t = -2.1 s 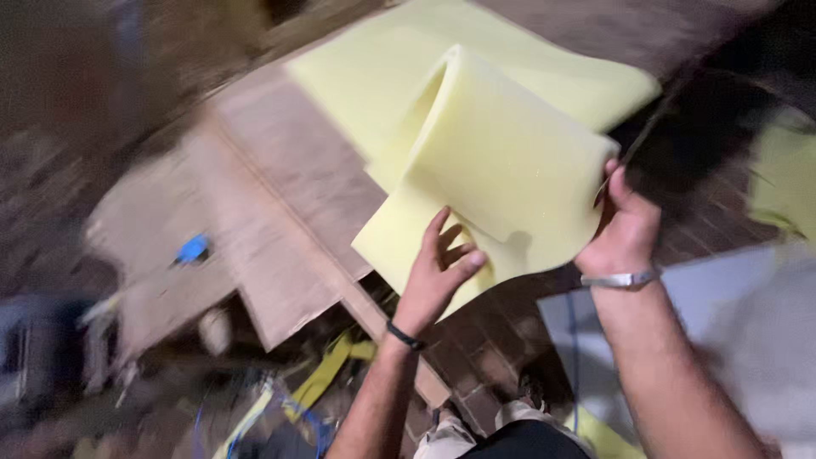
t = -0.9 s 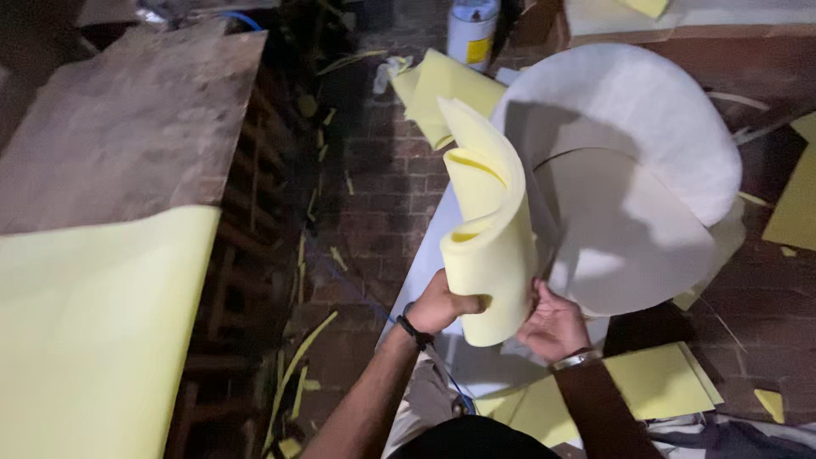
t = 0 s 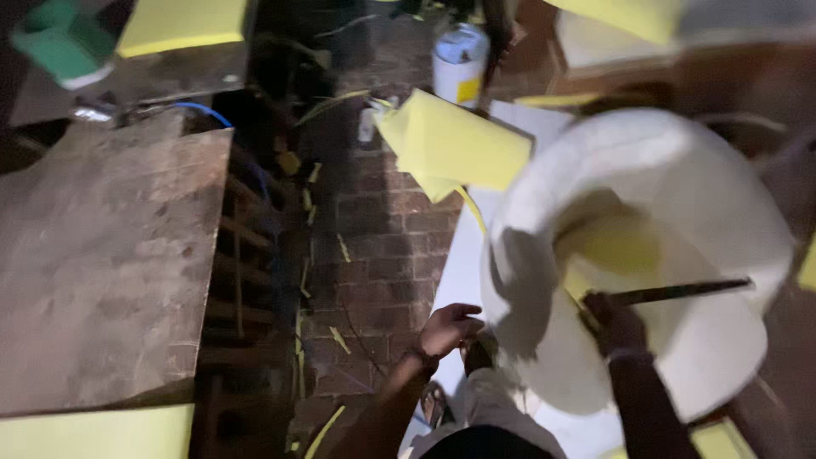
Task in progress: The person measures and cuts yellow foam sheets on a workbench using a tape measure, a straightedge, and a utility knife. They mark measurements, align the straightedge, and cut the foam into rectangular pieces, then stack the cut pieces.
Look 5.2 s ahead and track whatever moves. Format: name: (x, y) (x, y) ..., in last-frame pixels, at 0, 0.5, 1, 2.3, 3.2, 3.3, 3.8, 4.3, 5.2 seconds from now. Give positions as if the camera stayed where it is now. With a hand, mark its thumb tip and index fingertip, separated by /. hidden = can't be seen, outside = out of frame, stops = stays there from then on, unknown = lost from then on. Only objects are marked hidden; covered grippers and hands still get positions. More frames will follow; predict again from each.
long flat metal blade: (676, 292) (366, 121) (220, 125) hidden (61, 47) (61, 47) (61, 47) (61, 47) hidden
left hand: (478, 319)/(479, 308) (413, 182)/(420, 184) (247, 131)/(252, 129) (192, 30)/(197, 31) (212, 39)/(208, 48) (206, 31)/(195, 39) (210, 28)/(189, 42) (213, 28)/(193, 40) (201, 60)/(212, 72)
right hand: (597, 300)/(593, 297) (431, 196)/(424, 193) (313, 102)/(311, 108) outside (234, 3)/(237, 6) (236, 0)/outside outside outside (218, 60)/(227, 64)

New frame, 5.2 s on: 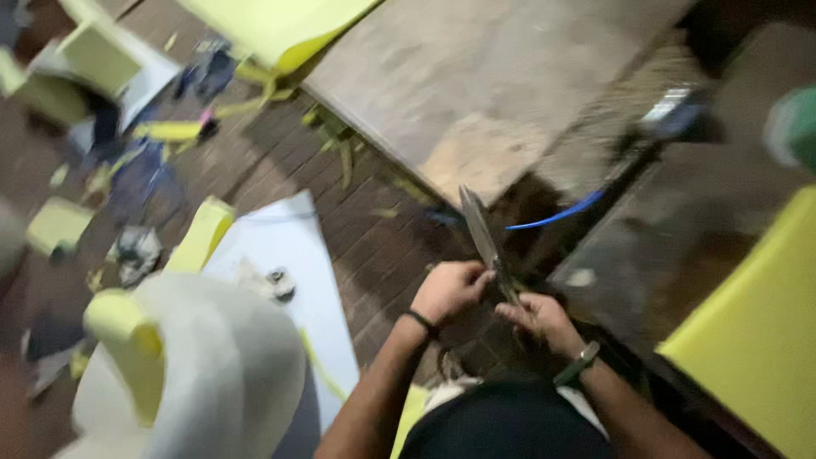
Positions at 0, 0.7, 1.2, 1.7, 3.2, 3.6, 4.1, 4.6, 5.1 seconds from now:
large steel scissors: (495, 261) (187, 123) outside outside outside outside outside outside outside
long wooden straightedge: hidden hidden outside outside outside outside outside outside (44, 52)
left hand: (492, 276)/(484, 277) (278, 164)/(282, 169) (195, 53)/(196, 59) outside (128, 44)/(126, 44) (65, 14)/(63, 15) outside (146, 42)/(143, 46) (86, 93)/(88, 102)
right hand: (500, 307)/(504, 318) (320, 193)/(328, 200) (224, 75)/(235, 82) (199, 11)/(207, 19) outside outside outside outside (188, 7)/(196, 11)

